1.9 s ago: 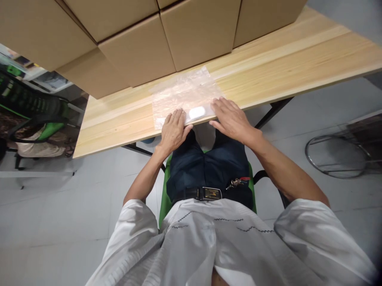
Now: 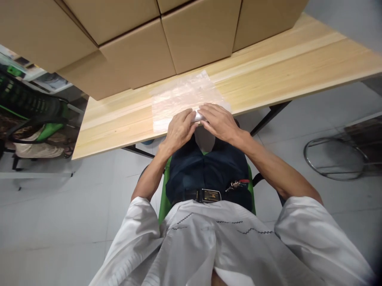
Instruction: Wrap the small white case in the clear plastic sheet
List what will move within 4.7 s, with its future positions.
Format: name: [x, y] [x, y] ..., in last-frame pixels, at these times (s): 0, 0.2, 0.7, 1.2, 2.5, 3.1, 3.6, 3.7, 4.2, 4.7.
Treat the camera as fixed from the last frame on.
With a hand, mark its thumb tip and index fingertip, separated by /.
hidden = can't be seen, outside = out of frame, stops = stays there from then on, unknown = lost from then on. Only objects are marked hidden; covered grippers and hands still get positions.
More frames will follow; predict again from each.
small white case: [198, 115] [198, 115] [197, 113] [195, 108] hidden [194, 107] [194, 107] [194, 107] [194, 107] [195, 112]
left hand: [197, 124]/[197, 114] [196, 121]/[196, 113] [194, 117]/[194, 112] [191, 104]/[186, 113] [196, 111]/[193, 100] [179, 121]/[170, 111] [182, 121]/[175, 107] [192, 119]/[188, 105] [191, 115]/[191, 106] [194, 118]/[191, 112]
right hand: [202, 123]/[191, 111] [203, 120]/[192, 111] [202, 117]/[195, 111] [196, 104]/[205, 110] [192, 112]/[183, 106] [206, 111]/[198, 102] [208, 112]/[200, 99] [200, 115]/[190, 107] [200, 112]/[192, 103] [198, 116]/[195, 112]

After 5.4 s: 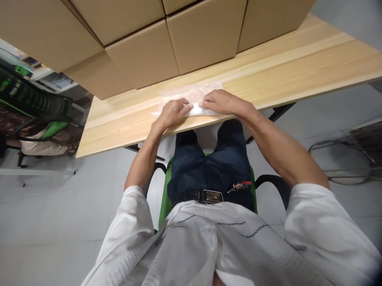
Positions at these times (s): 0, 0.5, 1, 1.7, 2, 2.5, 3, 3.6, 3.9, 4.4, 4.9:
left hand: [189, 106]/[189, 108] [184, 103]/[183, 103] [176, 105]/[176, 104] [162, 99]/[158, 96] [196, 107]/[196, 95] [192, 104]/[192, 102] [189, 115]/[194, 105] [187, 113]/[193, 104] [183, 111]/[188, 107] [181, 111]/[185, 108] [177, 113]/[183, 108]
right hand: [196, 104]/[202, 110] [202, 102]/[208, 100] unknown

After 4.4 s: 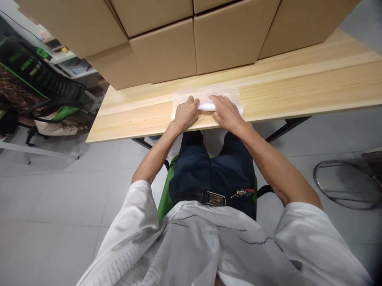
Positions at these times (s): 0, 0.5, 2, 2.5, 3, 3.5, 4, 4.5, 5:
small white case: [206, 106] [212, 109] [212, 109] [212, 109] [212, 109] [212, 109] [216, 112] [217, 112] [218, 115]
left hand: [194, 109]/[197, 107] [189, 111]/[195, 107] [179, 112]/[182, 108] [179, 112]/[181, 108] [178, 113]/[181, 109] [175, 123]/[173, 104] [214, 117]/[213, 112] [212, 118]/[215, 109] [211, 120]/[215, 113]
right hand: [213, 114]/[206, 97] [225, 111]/[222, 106] [239, 115]/[233, 107] unknown

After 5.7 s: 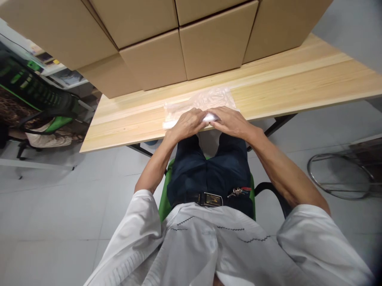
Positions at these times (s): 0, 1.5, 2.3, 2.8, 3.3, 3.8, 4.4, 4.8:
small white case: [209, 117] [207, 109] [202, 113] [202, 111] [204, 104] stops
clear plastic sheet: [201, 109] [201, 105] [201, 108] [200, 107] [202, 103] stops
left hand: [206, 122]/[206, 118] [203, 106]/[203, 100] [203, 118]/[205, 107] [205, 114]/[203, 109] [201, 100]/[196, 108] [199, 97]/[199, 99] [206, 93]/[200, 101] [201, 95]/[197, 101]
right hand: [211, 122]/[203, 115] [210, 104]/[214, 103] [209, 116]/[201, 112] [208, 115]/[201, 110] [204, 102]/[206, 108] [206, 96]/[208, 101] [206, 94]/[207, 99] [207, 94]/[208, 97]

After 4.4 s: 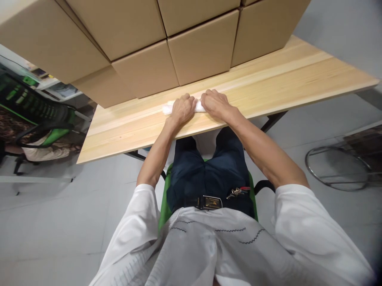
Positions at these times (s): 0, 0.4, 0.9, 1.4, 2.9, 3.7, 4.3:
small white case: [199, 106] [199, 106] [197, 109] [198, 107] [200, 102] [211, 93] [186, 96]
clear plastic sheet: [198, 106] [199, 106] [197, 109] [197, 108] [199, 104] [211, 94] [187, 97]
left hand: [198, 98]/[194, 105] [194, 99]/[191, 106] [193, 102]/[191, 107] [199, 114]/[197, 106] [191, 107]/[196, 97] [213, 99]/[207, 86] [195, 86]/[192, 95]
right hand: [199, 98]/[201, 103] [200, 98]/[201, 101] [200, 112]/[195, 105] [201, 113]/[196, 106] [206, 110]/[203, 96] [212, 101]/[215, 90] [196, 105]/[199, 96]

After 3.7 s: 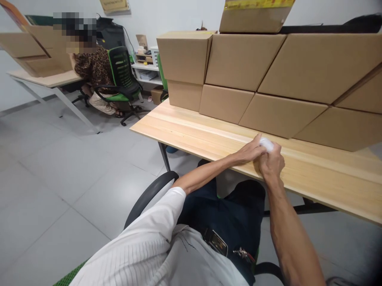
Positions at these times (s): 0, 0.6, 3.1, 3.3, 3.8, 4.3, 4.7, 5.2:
small white case: [267, 145] [244, 134] [234, 132] [234, 132] [245, 131] [261, 137] [265, 142] [263, 145]
clear plastic sheet: [266, 145] [244, 135] [235, 135] [235, 134] [245, 140] [254, 145] [257, 148] [256, 150]
left hand: [268, 150]/[267, 137] [259, 132]/[251, 136] [244, 131]/[236, 136] [248, 132]/[237, 135] [262, 137]/[249, 140] [268, 151]/[256, 147] [262, 156]/[250, 149] [265, 161]/[256, 152]
right hand: [263, 151]/[270, 144] [247, 145]/[253, 140] [239, 150]/[237, 151] [239, 151]/[242, 153] [261, 142]/[257, 144] [259, 133]/[255, 138] [263, 129]/[259, 137] [273, 127]/[260, 136]

